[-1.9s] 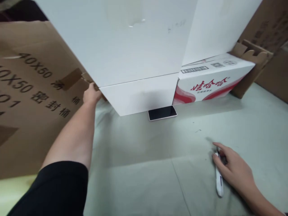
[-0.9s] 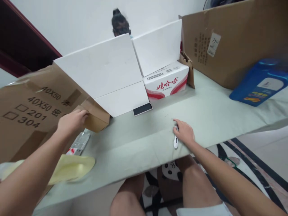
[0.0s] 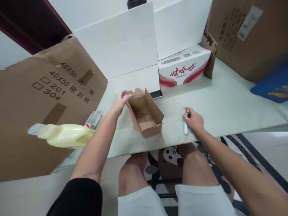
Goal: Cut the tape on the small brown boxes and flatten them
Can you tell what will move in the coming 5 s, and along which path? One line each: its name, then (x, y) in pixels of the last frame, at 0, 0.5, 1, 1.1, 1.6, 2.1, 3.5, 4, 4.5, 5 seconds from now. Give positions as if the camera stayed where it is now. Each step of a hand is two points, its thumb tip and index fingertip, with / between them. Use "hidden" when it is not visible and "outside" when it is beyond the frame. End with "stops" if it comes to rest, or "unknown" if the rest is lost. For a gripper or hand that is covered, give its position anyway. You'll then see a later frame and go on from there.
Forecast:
white utility knife: (185, 123) (191, 116) (180, 118) (181, 118) (175, 122) (168, 132) (195, 112) (197, 115) (197, 114) (190, 106)
small brown cardboard box: (145, 113) (148, 117) (160, 119) (160, 119) (155, 122) (145, 124) (151, 119) (150, 119) (152, 119) (157, 124)
left hand: (130, 95)/(128, 91) (130, 103)/(128, 99) (141, 101)/(144, 98) (146, 103)/(145, 96) (150, 110)/(151, 107) (130, 117)/(129, 113) (143, 115)/(144, 108) (144, 114)/(146, 108) (145, 115)/(146, 108) (152, 121)/(152, 115)
right hand: (186, 115)/(185, 109) (187, 116)/(184, 107) (171, 128)/(172, 119) (172, 128)/(170, 119) (168, 128)/(164, 121) (162, 125)/(157, 121) (180, 111)/(182, 108) (192, 103)/(186, 108) (184, 106)/(185, 109) (170, 101)/(169, 105)

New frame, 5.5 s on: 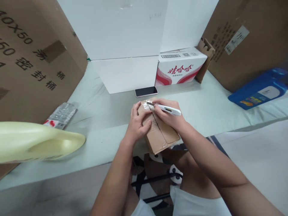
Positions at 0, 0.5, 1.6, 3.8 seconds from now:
white utility knife: (165, 109) (162, 111) (170, 113) (184, 119)
small brown cardboard box: (158, 128) (157, 127) (158, 127) (153, 115)
left hand: (150, 121)/(151, 113) (149, 120)/(147, 111) (149, 119)/(146, 109) (132, 113)/(137, 114)
right hand: (155, 106)/(150, 105) (153, 108)/(149, 106) (156, 112)/(156, 116) (175, 120)/(179, 114)

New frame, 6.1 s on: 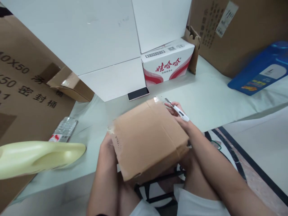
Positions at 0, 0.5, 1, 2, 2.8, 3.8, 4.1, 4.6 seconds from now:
white utility knife: (178, 111) (185, 111) (183, 112) hidden (208, 57) (78, 97) (125, 120) (161, 134)
small brown cardboard box: (148, 141) (151, 137) (137, 114) (259, 39) (198, 52) stops
small brown cardboard box: (72, 86) (72, 86) (72, 86) (72, 86) (72, 86) (60, 101) (95, 128) (112, 132)
right hand: (167, 117)/(171, 106) (173, 106)/(175, 108) (170, 111)/(172, 110) (278, 67)/(284, 76) (201, 56)/(200, 53) (72, 105)/(74, 108) (118, 124)/(115, 127) (153, 140)/(142, 138)

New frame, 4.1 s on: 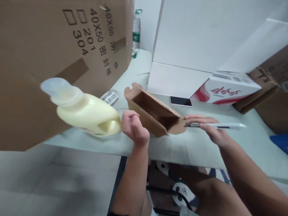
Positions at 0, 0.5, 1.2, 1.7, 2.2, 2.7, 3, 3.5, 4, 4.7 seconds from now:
white utility knife: (216, 125) (267, 159) (261, 150) (252, 148) (232, 141) (271, 149) (255, 147) (266, 158) (256, 161) (255, 166)
small brown cardboard box: (154, 113) (205, 128) (211, 121) (213, 125) (184, 111) (240, 125) (250, 129) (223, 126) (220, 125) (220, 127)
left hand: (135, 114)/(140, 115) (163, 100)/(165, 100) (170, 103)/(174, 106) (183, 110)/(177, 102) (163, 102)/(160, 101) (194, 132)/(186, 135) (200, 122)/(193, 114) (210, 131)/(207, 123) (211, 136)/(205, 122) (214, 138)/(205, 123)
right hand: (197, 124)/(186, 124) (244, 159)/(226, 151) (244, 150)/(231, 134) (247, 147)/(228, 136) (231, 135)/(214, 134) (273, 147)/(244, 130) (255, 142)/(228, 133) (241, 140)/(233, 139) (235, 143)/(227, 144) (232, 146)/(225, 149)

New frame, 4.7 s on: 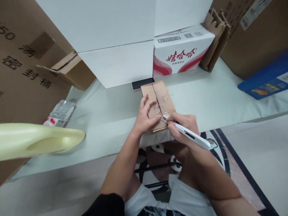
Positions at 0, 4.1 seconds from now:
white utility knife: (189, 134) (171, 109)
small brown cardboard box: (158, 106) (141, 112)
left hand: (162, 116)/(156, 103) (109, 103)/(115, 103)
right hand: (170, 121)/(167, 125) (187, 103)/(174, 107)

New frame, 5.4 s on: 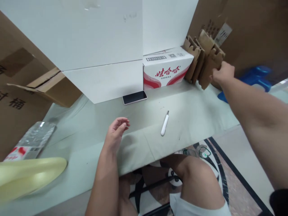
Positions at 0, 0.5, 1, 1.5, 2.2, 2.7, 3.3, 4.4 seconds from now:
small brown cardboard box: (52, 88) (52, 88) (50, 94) (59, 110) (119, 153) (125, 154) (122, 146) (118, 120)
left hand: (127, 124)/(126, 122) (102, 127)/(109, 125) (57, 149)/(74, 144) (24, 172)/(43, 166) (102, 130)/(91, 120) (94, 123)/(93, 125) (90, 132)/(76, 123) (81, 131)/(93, 125)

